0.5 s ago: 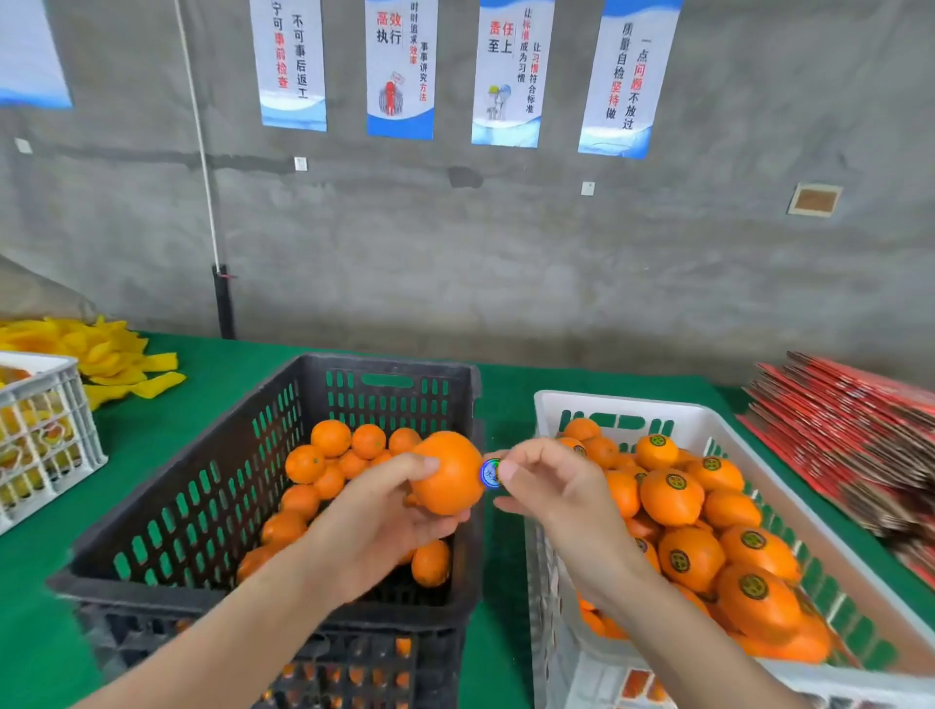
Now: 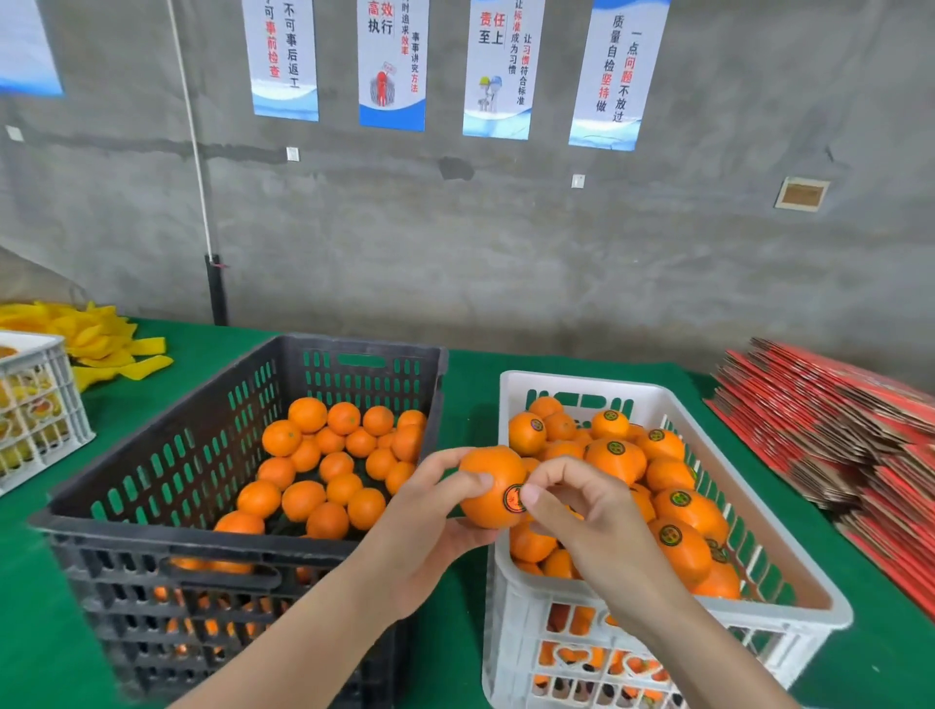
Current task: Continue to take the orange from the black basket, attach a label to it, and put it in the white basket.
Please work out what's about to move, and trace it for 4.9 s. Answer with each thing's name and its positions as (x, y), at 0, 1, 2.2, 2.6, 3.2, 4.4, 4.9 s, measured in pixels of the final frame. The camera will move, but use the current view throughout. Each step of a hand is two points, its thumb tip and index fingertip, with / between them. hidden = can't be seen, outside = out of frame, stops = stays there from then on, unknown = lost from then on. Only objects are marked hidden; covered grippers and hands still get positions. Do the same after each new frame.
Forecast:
large orange: (492, 487) (562, 539) (743, 555) stops
orange: hidden hidden hidden hidden (370, 468) outside outside
round holographic sticker: (516, 498) (570, 546) (749, 541) stops
left hand: (499, 478)/(499, 455) (579, 527)/(604, 516) (414, 433)/(430, 427) unknown
right hand: (516, 487)/(518, 501) (559, 560)/(580, 506) (476, 449)/(462, 438) (388, 444)/(371, 413) (393, 450)/(374, 418) outside outside/(526, 696)

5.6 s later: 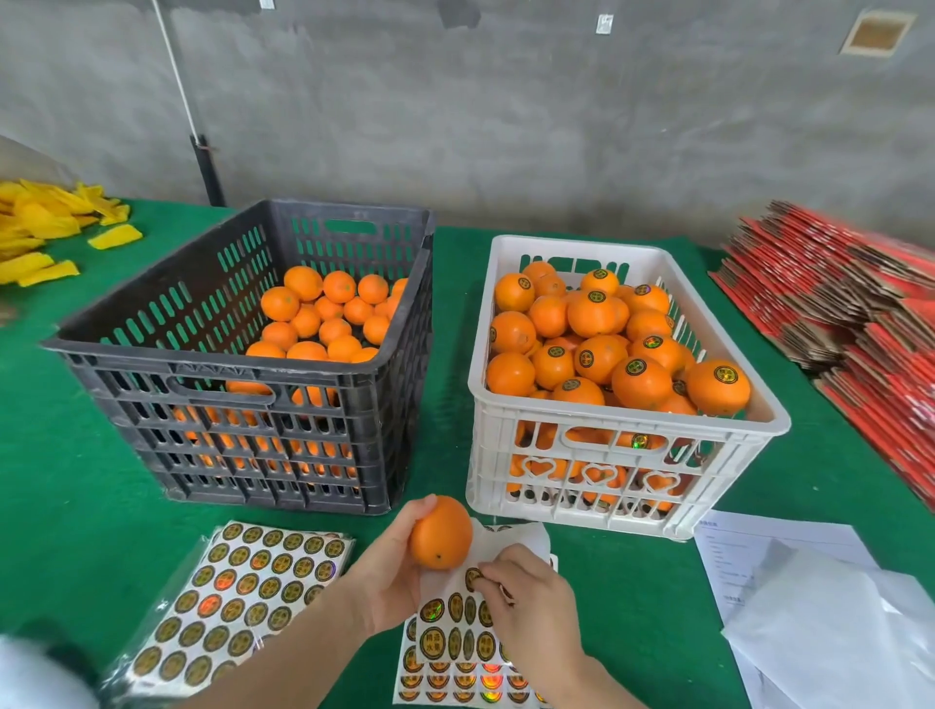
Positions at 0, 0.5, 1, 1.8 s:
orange: (440, 532) (434, 535) (462, 466) (490, 448)
round holographic sticker: (475, 579) (517, 533) (481, 472) (505, 465)
partly used sticker sheet: (470, 614) (481, 581) stops
left hand: (444, 506)/(459, 531) (460, 533)/(436, 519) (469, 459)/(492, 451) (501, 458)/(499, 436)
right hand: (471, 593)/(472, 584) (523, 535)/(516, 542) (481, 463)/(483, 470) (476, 467)/(489, 398)

